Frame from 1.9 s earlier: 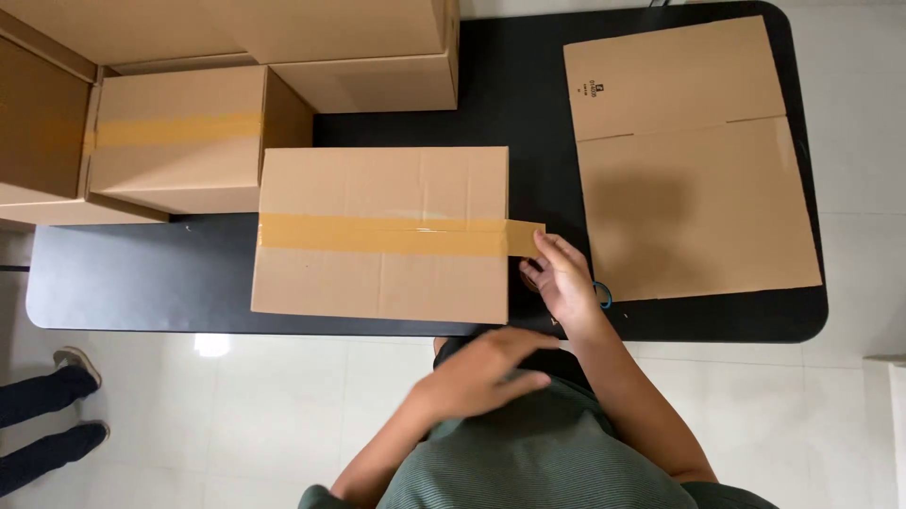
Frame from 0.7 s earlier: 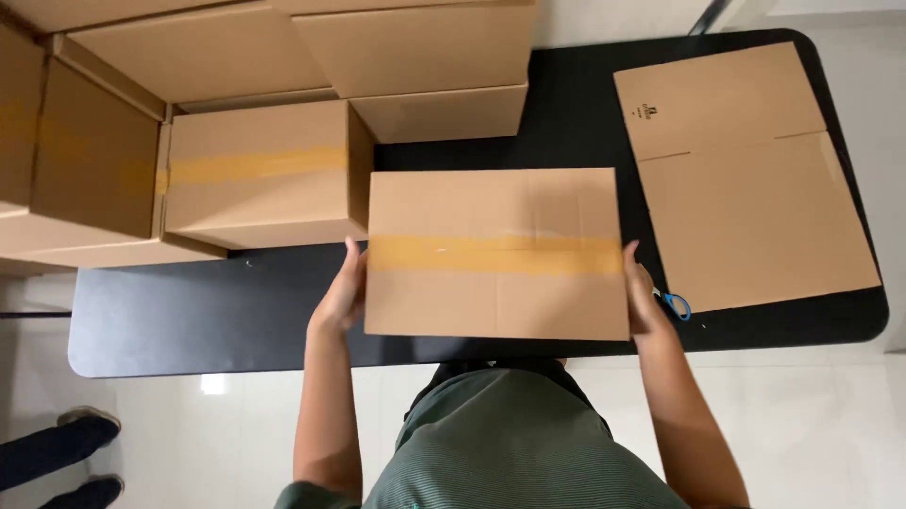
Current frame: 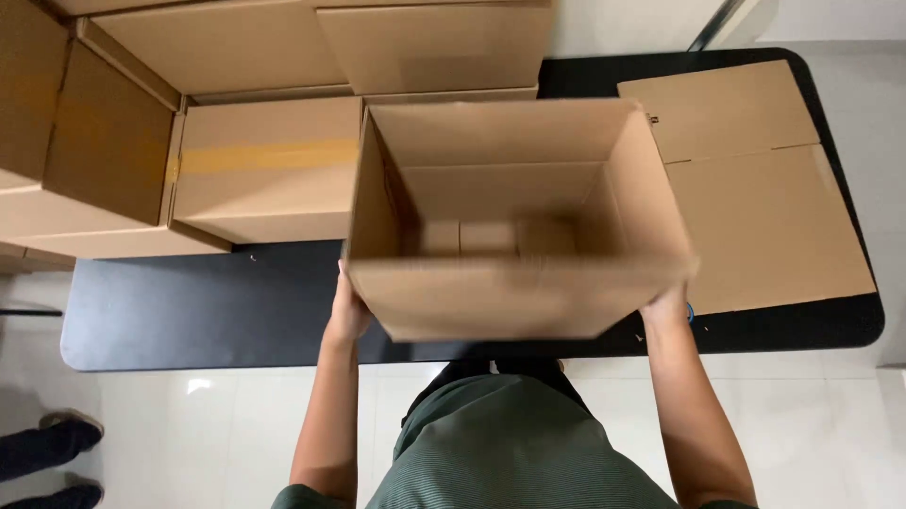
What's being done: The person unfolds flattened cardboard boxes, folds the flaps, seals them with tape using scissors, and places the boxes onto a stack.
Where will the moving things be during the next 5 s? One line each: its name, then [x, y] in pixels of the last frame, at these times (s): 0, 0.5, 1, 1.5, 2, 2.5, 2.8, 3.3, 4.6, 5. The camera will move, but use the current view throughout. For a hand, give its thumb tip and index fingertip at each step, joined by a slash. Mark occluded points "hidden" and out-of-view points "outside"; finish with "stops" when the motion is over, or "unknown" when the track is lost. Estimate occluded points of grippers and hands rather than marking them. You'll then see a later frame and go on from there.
cardboard box: [512, 226] [490, 255] [499, 259] [496, 260] [499, 258] [498, 264] [501, 261] [505, 266] [495, 267] [495, 269]
roll of brown packing tape: [632, 283] [632, 283] [632, 283] [632, 283] [632, 283] [632, 283] [630, 282] [644, 271] [528, 258] [486, 266]
left hand: [342, 253]/[395, 254] [373, 269]/[392, 246] [446, 297]/[410, 247] [462, 326]/[450, 281] [461, 294]/[448, 220] [464, 279]/[455, 241] [461, 274]/[456, 242] [458, 273]/[456, 250] [439, 268]/[441, 269] [436, 268]/[439, 268]
right hand: [675, 216]/[639, 199] [586, 275]/[582, 232] [556, 303]/[542, 264] [571, 277]/[548, 258] [595, 184]/[609, 143] [557, 274]/[553, 244] [636, 285]/[633, 270] [629, 285]/[642, 281] [548, 252]/[545, 254] [490, 252]/[488, 267]

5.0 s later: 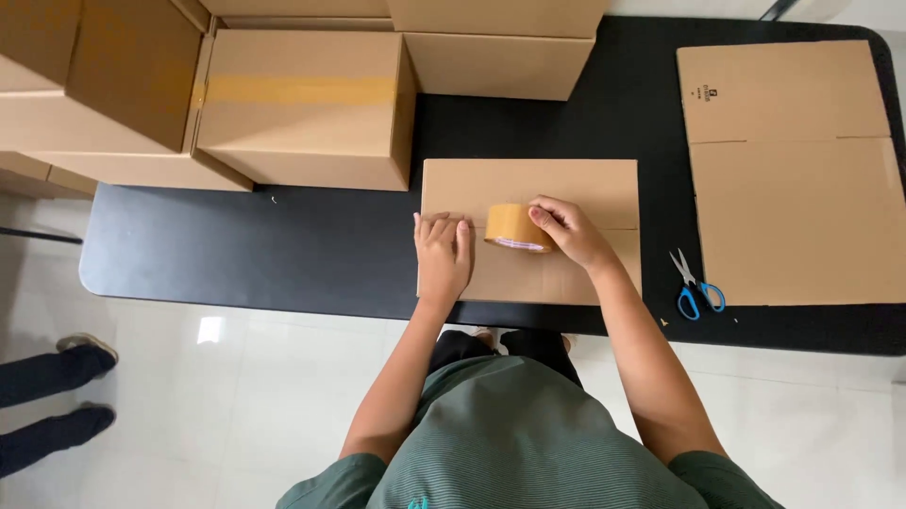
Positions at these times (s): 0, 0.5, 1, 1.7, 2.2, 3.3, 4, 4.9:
roll of brown packing tape: [520, 228] [505, 223] [503, 222] [503, 229] [503, 227] [497, 236] [491, 244] [498, 241]
left hand: [468, 223]/[470, 224] [510, 228]/[493, 200] [503, 226]/[490, 205] [498, 231]/[496, 214] [477, 240]/[477, 231] [473, 256]/[471, 244] [470, 266]/[454, 257] [468, 261]/[456, 252]
right hand: [529, 210]/[525, 227] [511, 212]/[511, 225] [503, 218]/[508, 226] [500, 226]/[508, 232] [506, 227]/[509, 232] [496, 237]/[505, 237] [472, 266]/[486, 253] [478, 263]/[492, 253]

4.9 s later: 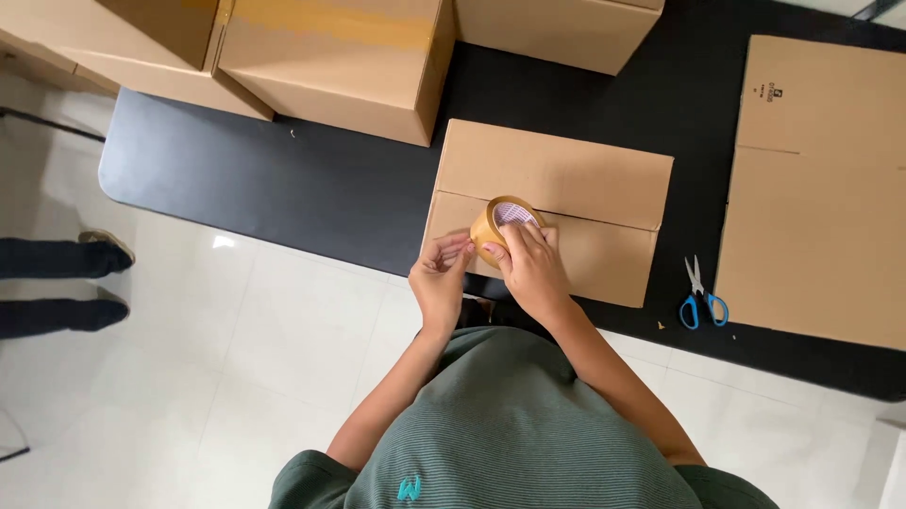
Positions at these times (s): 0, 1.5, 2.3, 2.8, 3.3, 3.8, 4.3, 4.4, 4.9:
left hand: [475, 241]/[464, 230] [498, 246]/[486, 239] [501, 245]/[490, 240] [500, 247]/[496, 247] [493, 245]/[488, 242] [483, 243]/[481, 246] [492, 251]/[488, 250] [494, 249]/[491, 249] [501, 233]/[489, 235]
right hand: [484, 247]/[500, 238] [509, 249]/[520, 242] [516, 246]/[523, 242] [516, 248]/[525, 246] [511, 252]/[521, 248] [507, 256]/[520, 250] [509, 251]/[521, 247] [512, 249]/[523, 244] [504, 263]/[530, 240]

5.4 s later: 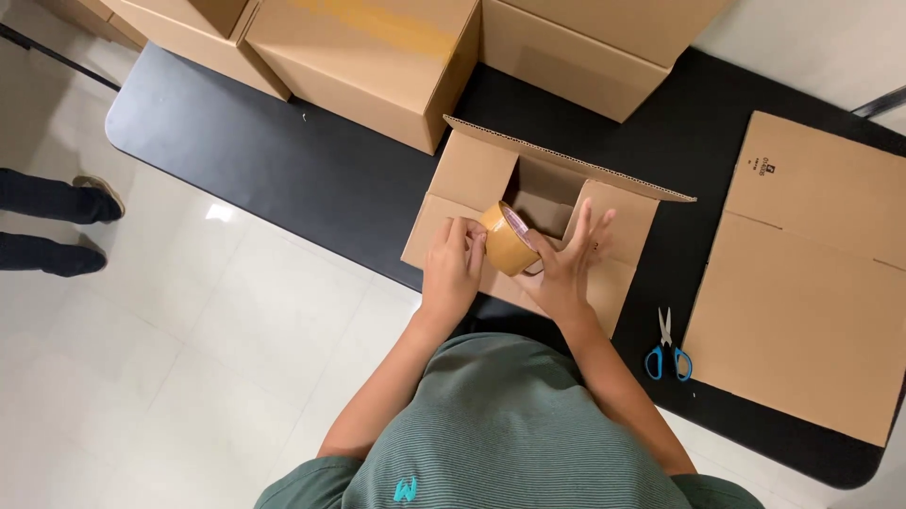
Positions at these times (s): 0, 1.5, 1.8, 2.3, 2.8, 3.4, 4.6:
cardboard box: [538, 226] [530, 220] [524, 219] [518, 208] [512, 204] [529, 224] [529, 227]
roll of brown packing tape: [510, 238] [558, 212] [537, 202] [512, 179] [502, 173] [506, 183] [551, 209]
left hand: [483, 237]/[479, 236] [379, 176]/[380, 177] [388, 170]/[382, 178] [394, 169]/[387, 175] [393, 173]/[387, 178] [440, 203]/[437, 210] [450, 240]/[457, 154]
right hand: [514, 260]/[531, 238] [579, 224]/[595, 209] [575, 220]/[576, 201] [565, 204]/[563, 188] [559, 195]/[561, 183] [561, 205]/[562, 196] [569, 235]/[572, 208]

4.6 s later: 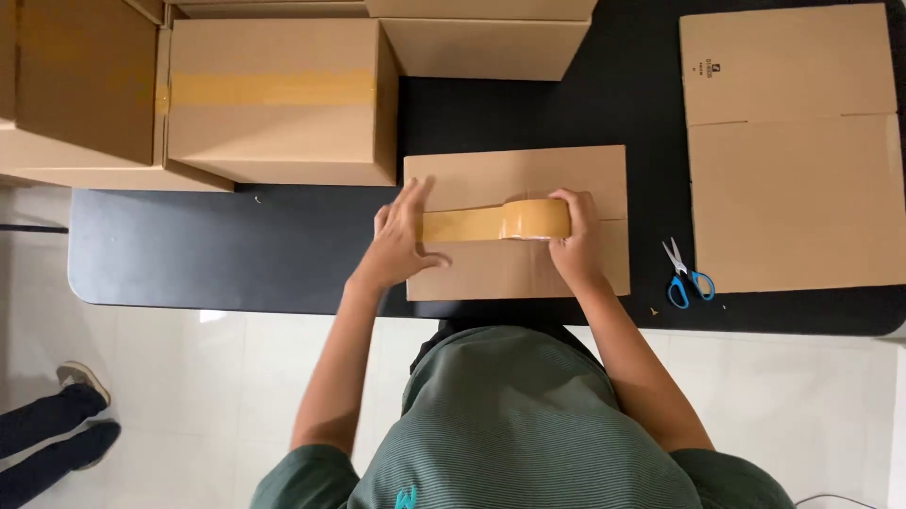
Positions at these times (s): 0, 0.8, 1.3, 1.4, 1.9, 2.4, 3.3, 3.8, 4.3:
cardboard box: [515, 223] [516, 222] [519, 221] [520, 221] [540, 222] [532, 215] stops
roll of brown packing tape: [537, 219] [739, 222] [732, 228] [726, 228] [689, 227] [684, 221] [688, 230] [642, 239] [677, 222]
blue-handled scissors: [684, 274] [684, 274] [684, 274] [684, 274] [684, 274] [684, 274] [688, 275] [697, 306] [671, 284]
left hand: [447, 269]/[420, 185] [449, 277]/[449, 176] [450, 273]/[449, 176] [453, 273]/[449, 178] [529, 256]/[493, 209] [697, 274]/[661, 211] [600, 199]/[588, 160] [653, 239]/[640, 229] [690, 217]/[674, 218]
right hand: [557, 220]/[551, 195] [731, 224]/[726, 194] [723, 233]/[716, 202] [717, 233]/[712, 203] [677, 228]/[676, 206] [655, 230]/[656, 210] [681, 295]/[706, 284] [684, 304]/[677, 305] [666, 286]/[645, 288]

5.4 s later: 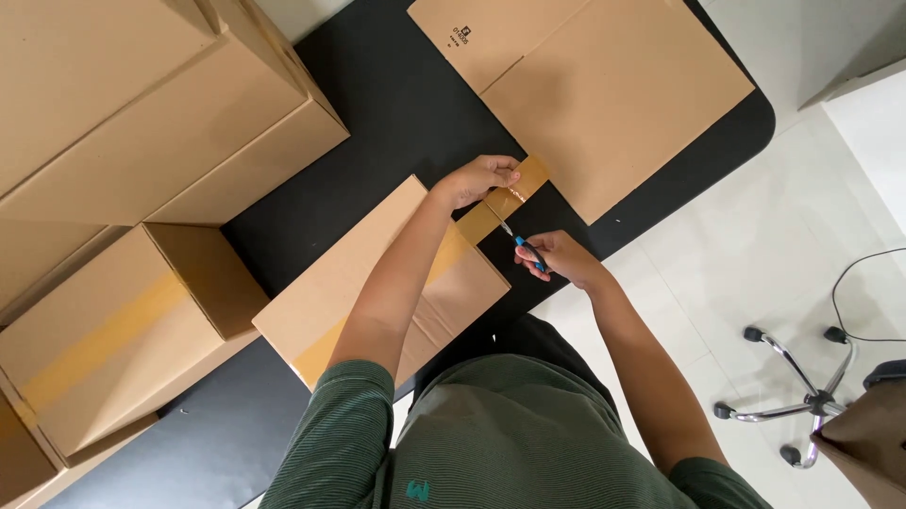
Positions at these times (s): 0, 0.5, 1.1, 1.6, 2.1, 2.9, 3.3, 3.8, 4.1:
cardboard box: [382, 287] [382, 287] [382, 287] [382, 287] [382, 287] [381, 297] [359, 312] [331, 355] [174, 417]
roll of brown packing tape: [521, 180] [525, 163] [546, 176] [535, 192] [534, 194] [534, 194] [534, 194] [534, 194] hidden
blue-handled scissors: [517, 239] [514, 245] [592, 214] [580, 182] [589, 191] stops
left hand: [522, 174]/[522, 177] [530, 160]/[529, 151] [561, 199]/[562, 191] [547, 221]/[548, 207] [548, 255]/[544, 241] [319, 370]/[259, 389] [306, 364]/[273, 367] [253, 476]/[213, 426] outside
right hand: [512, 250]/[526, 265] [516, 255]/[517, 269] [594, 225]/[616, 215] [578, 200]/[581, 189] [476, 212]/[479, 214] [467, 229]/[466, 229] [435, 243]/[437, 225] [454, 255]/[439, 259] [407, 263]/[369, 234]

